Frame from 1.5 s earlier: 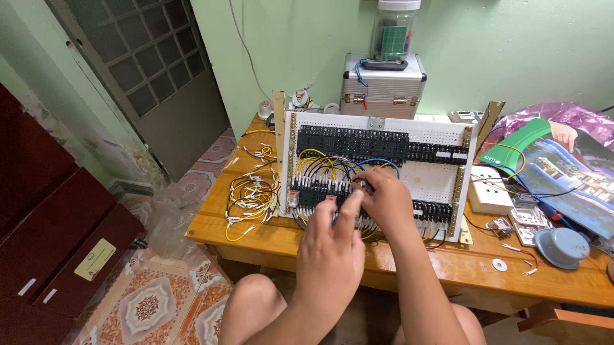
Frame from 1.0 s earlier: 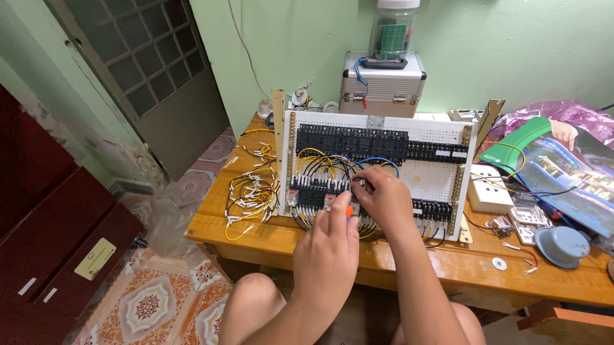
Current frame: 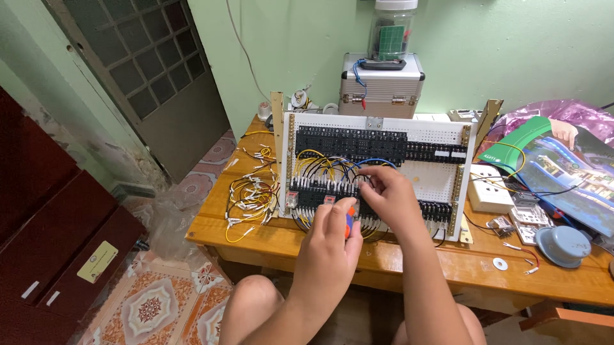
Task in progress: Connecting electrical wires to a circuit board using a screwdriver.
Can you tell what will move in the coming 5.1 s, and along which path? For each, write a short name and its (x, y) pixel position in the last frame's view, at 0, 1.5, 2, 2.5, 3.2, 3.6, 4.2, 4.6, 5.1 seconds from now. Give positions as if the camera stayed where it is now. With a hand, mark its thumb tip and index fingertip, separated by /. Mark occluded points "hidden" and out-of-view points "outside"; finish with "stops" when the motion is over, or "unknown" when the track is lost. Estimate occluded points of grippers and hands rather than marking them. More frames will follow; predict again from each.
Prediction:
orange and blue screwdriver: (349, 219) (374, 233) (376, 233) (369, 225) (355, 225) (360, 227) (362, 226) (373, 224) (373, 221)
left hand: (357, 227)/(353, 202) (388, 236)/(377, 212) (380, 237)/(379, 209) (377, 229)/(377, 212) (365, 221)/(363, 219) (370, 225)/(367, 223) (372, 223)/(369, 222) (387, 237)/(394, 230) (375, 242)/(389, 230)
right hand: (361, 184)/(358, 175) (372, 185)/(367, 176) (371, 186)/(365, 177) (374, 185)/(369, 178) (375, 183)/(372, 174) (375, 184)/(373, 176) (375, 189)/(372, 182) (377, 188)/(371, 188) (374, 188)/(375, 180)

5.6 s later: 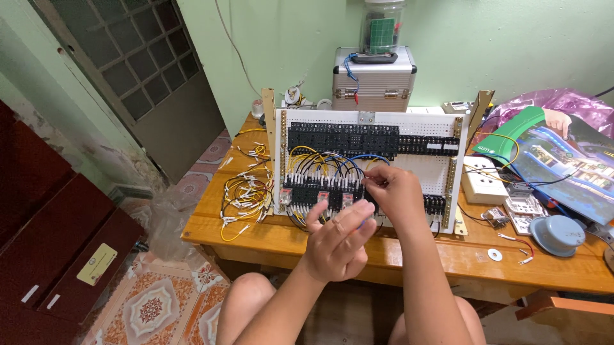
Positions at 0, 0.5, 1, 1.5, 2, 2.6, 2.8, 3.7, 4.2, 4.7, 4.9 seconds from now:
orange and blue screwdriver: (364, 217) (357, 219) (357, 219) (358, 217) (359, 214) (361, 214) (361, 213) (269, 190) (238, 182) (235, 195) (234, 196)
left hand: (358, 240)/(375, 222) (364, 238)/(377, 226) (368, 237)/(381, 226) (367, 233)/(379, 222) (363, 234)/(377, 223) (366, 232)/(382, 223) (364, 227)/(382, 222) (260, 198)/(252, 196) (244, 179)/(245, 181) (229, 164)/(227, 164) (225, 164)/(218, 162)

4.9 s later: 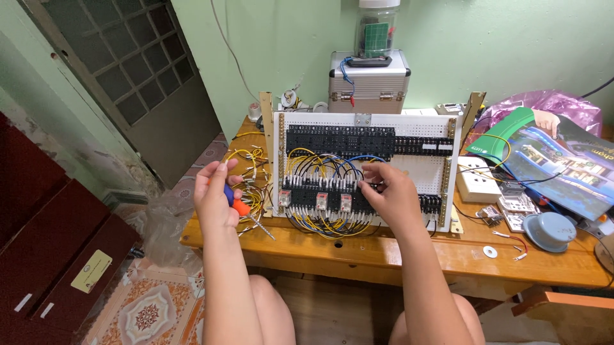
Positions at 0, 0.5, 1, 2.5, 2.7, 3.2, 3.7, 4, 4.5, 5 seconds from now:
orange and blue screwdriver: (233, 199) (307, 221) (311, 225) (313, 218) (311, 220) (303, 215) (305, 218) (309, 218) (316, 221) (318, 221)
short yellow jumper wire: (245, 153) (337, 176) (343, 186) (358, 177) (354, 182) (352, 177) stops
left hand: (223, 168)/(217, 166) (313, 180)/(308, 179) (332, 194)/(328, 187) (343, 207)/(340, 192) (340, 203)/(340, 196) (328, 196)/(330, 199) (332, 199)/(336, 204) (337, 200)/(341, 203) (343, 204)/(346, 208) (347, 204)/(347, 209)
right hand: (361, 185)/(363, 169) (339, 187)/(335, 170) (356, 184)/(350, 180) (367, 185)/(367, 177) (362, 189)/(364, 182) (367, 196)/(368, 178) (354, 197)/(357, 181) (355, 194)/(361, 179) (353, 196)/(360, 180) (350, 202)/(357, 184)

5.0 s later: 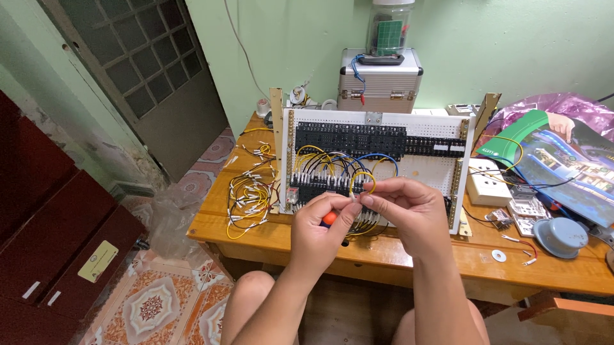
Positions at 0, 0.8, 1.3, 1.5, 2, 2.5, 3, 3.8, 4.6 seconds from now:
orange and blue screwdriver: (328, 219) (341, 228) (339, 227) (339, 228) (339, 227) (339, 227) (306, 202) (286, 198) (293, 199)
short yellow jumper wire: (363, 172) (387, 185) (387, 187) (386, 185) (385, 197) (390, 194) (404, 175) (330, 171) (325, 176)
left hand: (358, 204)/(358, 208) (370, 214)/(369, 220) (369, 213)/(368, 219) (371, 213)/(370, 219) (371, 214)/(371, 219) (369, 213)/(371, 217) (315, 198)/(316, 175) (296, 192)/(291, 193) (301, 204)/(295, 204)
right hand: (361, 201)/(368, 183) (374, 185)/(370, 187) (370, 195)/(369, 186) (370, 195)/(368, 190) (367, 203)/(368, 198) (370, 201)/(370, 192) (382, 179)/(381, 175) (326, 173)/(319, 166) (319, 179)/(312, 171)

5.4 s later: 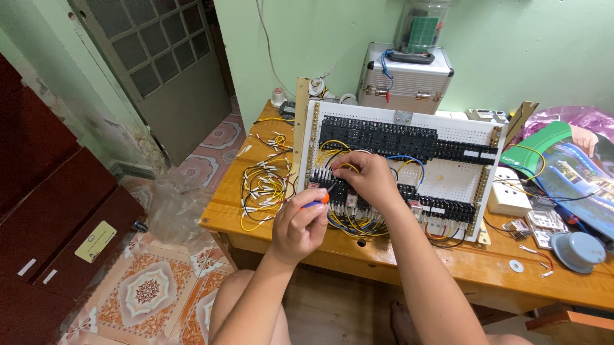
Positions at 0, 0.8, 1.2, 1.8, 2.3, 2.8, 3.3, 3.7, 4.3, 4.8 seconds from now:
left hand: (328, 207)/(324, 208) (328, 211)/(325, 214) (327, 212)/(324, 214) (329, 215)/(336, 209) (328, 204)/(328, 188) (333, 209)/(320, 192) (326, 206)/(314, 182) (320, 208)/(308, 182) (322, 212)/(307, 171) (329, 208)/(315, 177)

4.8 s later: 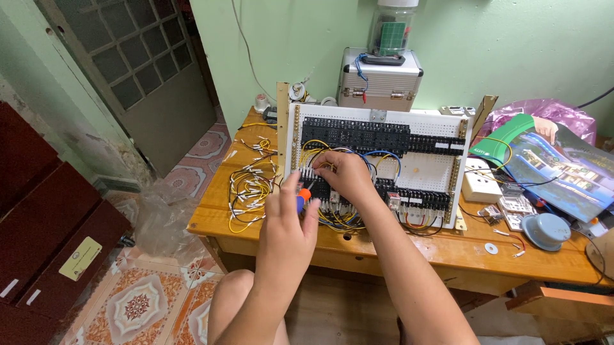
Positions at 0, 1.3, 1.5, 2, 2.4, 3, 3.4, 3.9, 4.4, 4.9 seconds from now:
orange and blue screwdriver: (300, 201) (305, 199) (306, 200) (305, 199) (309, 200) (318, 203) stops
left hand: (312, 205)/(296, 177) (312, 202)/(305, 172) (312, 206)/(309, 169) (310, 199)/(308, 192) (314, 200)/(313, 194) (322, 203)/(323, 196) (322, 202)/(324, 196) (330, 209)/(335, 197) (332, 206)/(321, 191) (330, 208)/(319, 184)
right hand: (318, 170)/(315, 168) (317, 171)/(314, 169) (316, 169)/(312, 168) (338, 172)/(332, 157) (342, 171)/(333, 155) (343, 171)/(339, 156) (333, 173)/(328, 155) stops

